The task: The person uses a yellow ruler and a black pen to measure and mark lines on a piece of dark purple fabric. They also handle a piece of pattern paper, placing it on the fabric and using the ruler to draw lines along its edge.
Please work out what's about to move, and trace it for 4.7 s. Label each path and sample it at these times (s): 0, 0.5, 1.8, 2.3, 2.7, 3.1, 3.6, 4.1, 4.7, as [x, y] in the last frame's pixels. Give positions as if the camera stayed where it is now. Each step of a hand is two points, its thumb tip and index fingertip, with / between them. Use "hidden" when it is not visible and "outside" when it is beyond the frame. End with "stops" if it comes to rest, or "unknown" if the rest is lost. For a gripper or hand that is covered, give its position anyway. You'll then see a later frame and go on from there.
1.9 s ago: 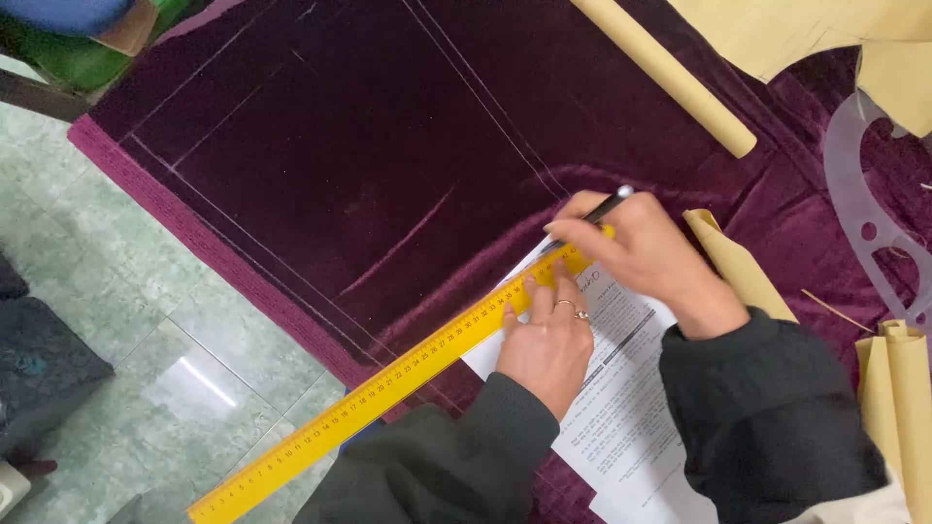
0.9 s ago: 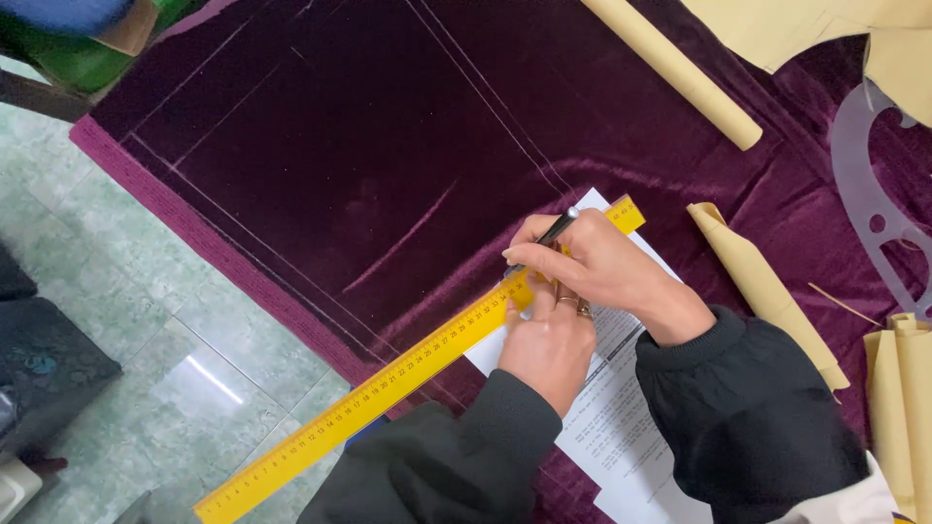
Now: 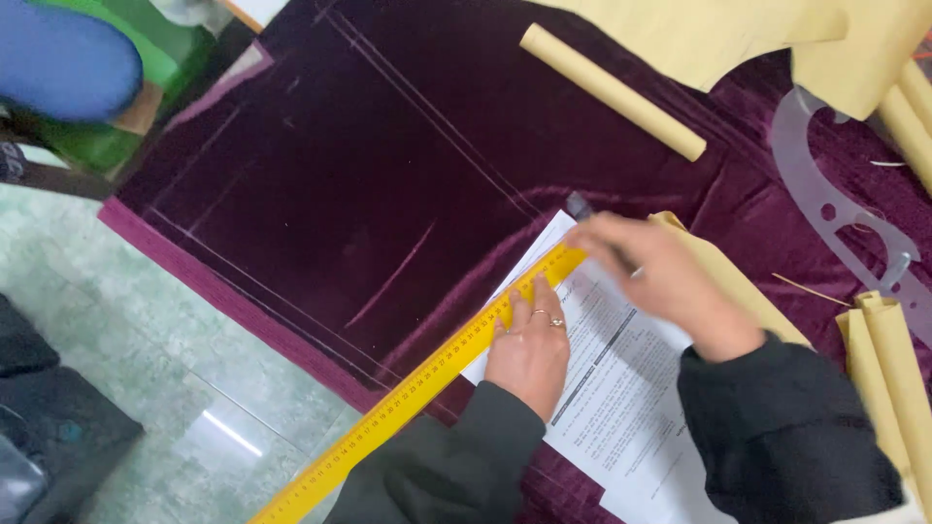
yellow ruler: [422, 386] [458, 356] [541, 217] [529, 263] [342, 252] [234, 254] [405, 111] [448, 137] [340, 221]
black pen: [606, 237] [591, 267] [814, 449] [826, 437] [776, 162] [624, 69] [681, 424] [674, 426] [648, 447]
printed white paper sheet: [600, 361] [600, 361] [600, 361] [636, 389] [671, 307] [526, 285] [526, 297] [527, 301] [538, 257]
left hand: [546, 347]/[548, 295] [375, 480]/[334, 431] [539, 250]/[507, 212] [532, 290]/[523, 283] [287, 273]/[305, 287] [269, 252]/[312, 241] [415, 162]/[398, 130] [451, 176]/[439, 166] [407, 266]/[440, 215]
right hand: [581, 249]/[568, 243] [570, 288]/[560, 268] [766, 428]/[796, 432] [782, 426]/[804, 422] [749, 190]/[735, 185] [593, 71]/[585, 63] [637, 406]/[660, 401] [641, 413]/[649, 404] [646, 441]/[653, 411]

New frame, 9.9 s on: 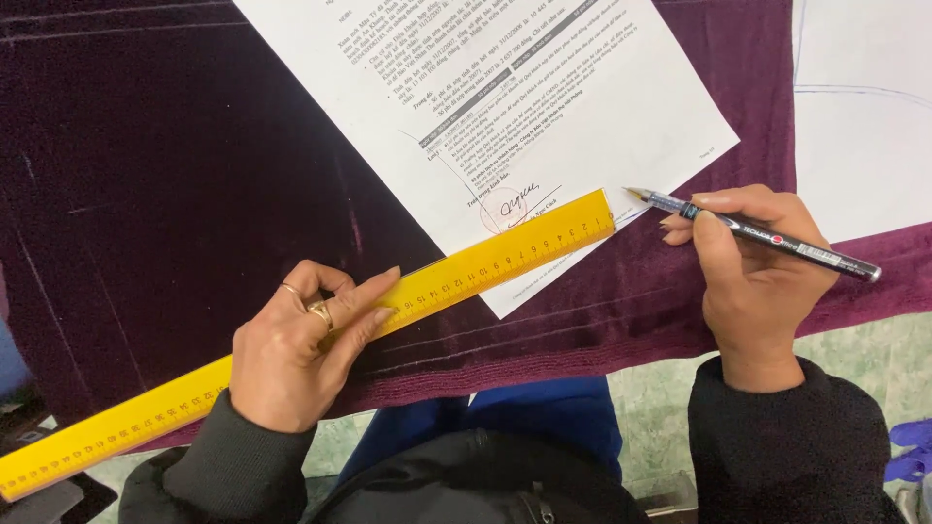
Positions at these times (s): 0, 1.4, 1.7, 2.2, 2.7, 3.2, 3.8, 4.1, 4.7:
yellow ruler: [306, 346] [310, 339] [311, 339] [310, 338] [309, 341] [311, 347] [310, 347] [311, 347] [200, 294]
black pen: [751, 233] [641, 289] [640, 290] [640, 290] [693, 276] [740, 256] [742, 253] [746, 252] [780, 265]
left hand: [381, 313]/[390, 271] [376, 308]/[387, 267] [375, 307]/[388, 268] [376, 307]/[387, 266] [379, 313]/[388, 271] [379, 314]/[389, 274] [379, 314]/[389, 274] [377, 313]/[388, 273] [182, 241]/[183, 238]
right hand: [704, 209]/[707, 207] [593, 283]/[582, 271] [592, 283]/[580, 271] [592, 281]/[582, 272] [636, 262]/[623, 255] [694, 233]/[686, 229] [699, 231]/[692, 227] [702, 229]/[697, 227] [737, 243]/[720, 215]

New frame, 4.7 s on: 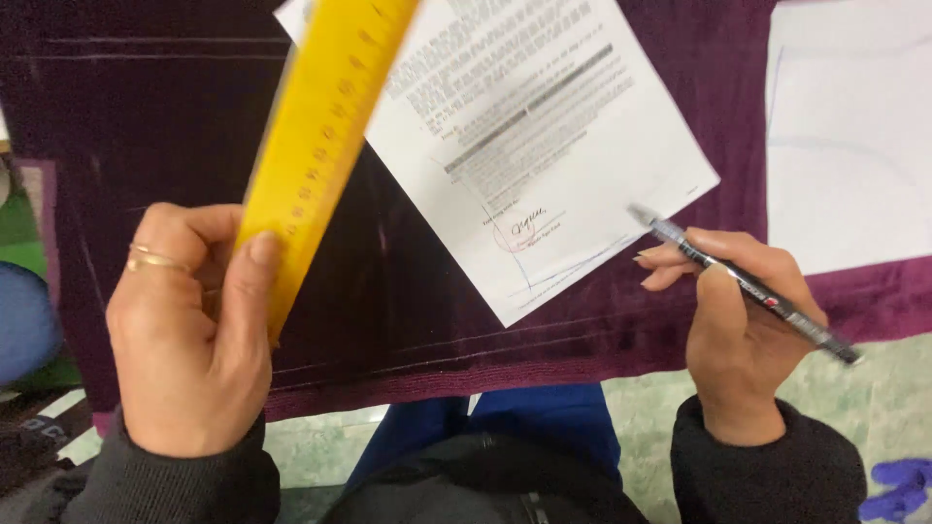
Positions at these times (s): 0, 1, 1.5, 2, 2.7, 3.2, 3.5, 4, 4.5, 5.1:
yellow ruler: [262, 284] [440, 470] [582, 424] [592, 400] [589, 395] [588, 391] stops
black pen: [743, 282] [596, 280] [539, 166] [507, 167] [495, 206] [483, 219] [482, 218] [481, 219] [481, 224] [479, 216]
left hand: [254, 239]/[251, 236] [455, 443]/[396, 412] [608, 361]/[551, 336] [604, 341]/[551, 326] stops
right hand: [709, 263]/[696, 240] [578, 311]/[574, 306] [512, 193]/[476, 195] [488, 192]/[473, 203] [493, 249]/[494, 245] [489, 264]/[491, 257] [487, 262]/[488, 257] [486, 264]/[489, 258] [489, 267]/[488, 259] [480, 254]/[487, 250]

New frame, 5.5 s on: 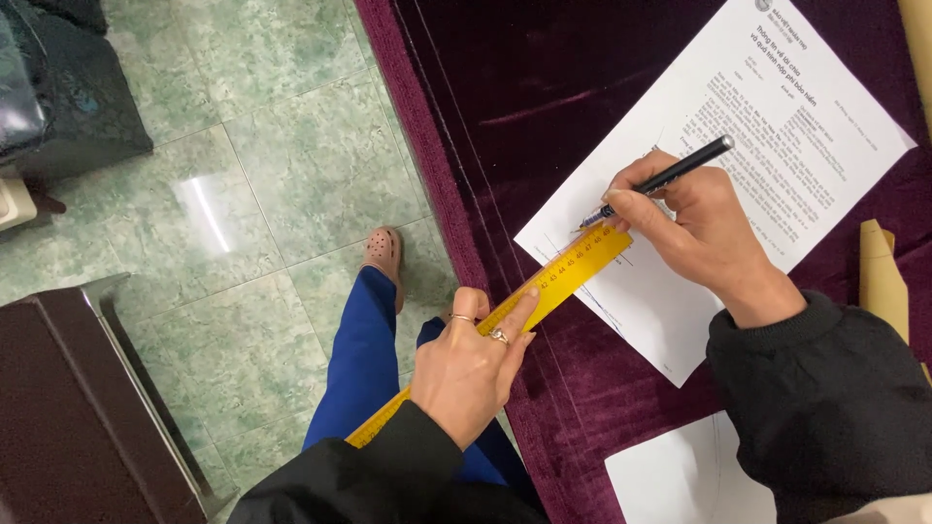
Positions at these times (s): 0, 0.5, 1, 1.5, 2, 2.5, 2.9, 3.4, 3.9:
yellow ruler: [469, 339] [470, 339] [469, 340] [468, 340] [470, 344] [368, 183] outside outside outside
black pen: [654, 185] [651, 190] [640, 200] [629, 228] [674, 217] [696, 315] [700, 343] [739, 310] [711, 390]
left hand: [526, 339]/[525, 288] [527, 337]/[528, 287] [526, 338]/[526, 287] [527, 335]/[526, 287] [525, 337]/[526, 290] [564, 308]/[596, 234] outside outside [571, 103]/[582, 82]
right hand: [613, 195]/[607, 205] [610, 205]/[604, 208] [601, 221]/[592, 217] [584, 243]/[577, 241] [621, 219]/[614, 217] [632, 329]/[645, 295] [637, 323]/[680, 303] [721, 278]/[719, 250] [709, 358]/[714, 331]

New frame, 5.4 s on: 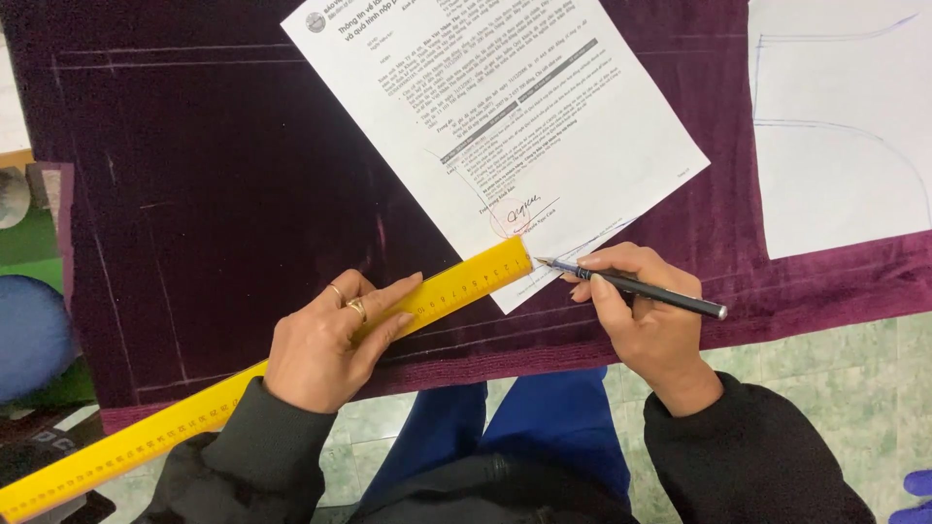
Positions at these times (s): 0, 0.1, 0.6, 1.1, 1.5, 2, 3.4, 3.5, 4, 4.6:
yellow ruler: [269, 381] [271, 381] [282, 368] [285, 366] [287, 365] [294, 364] stops

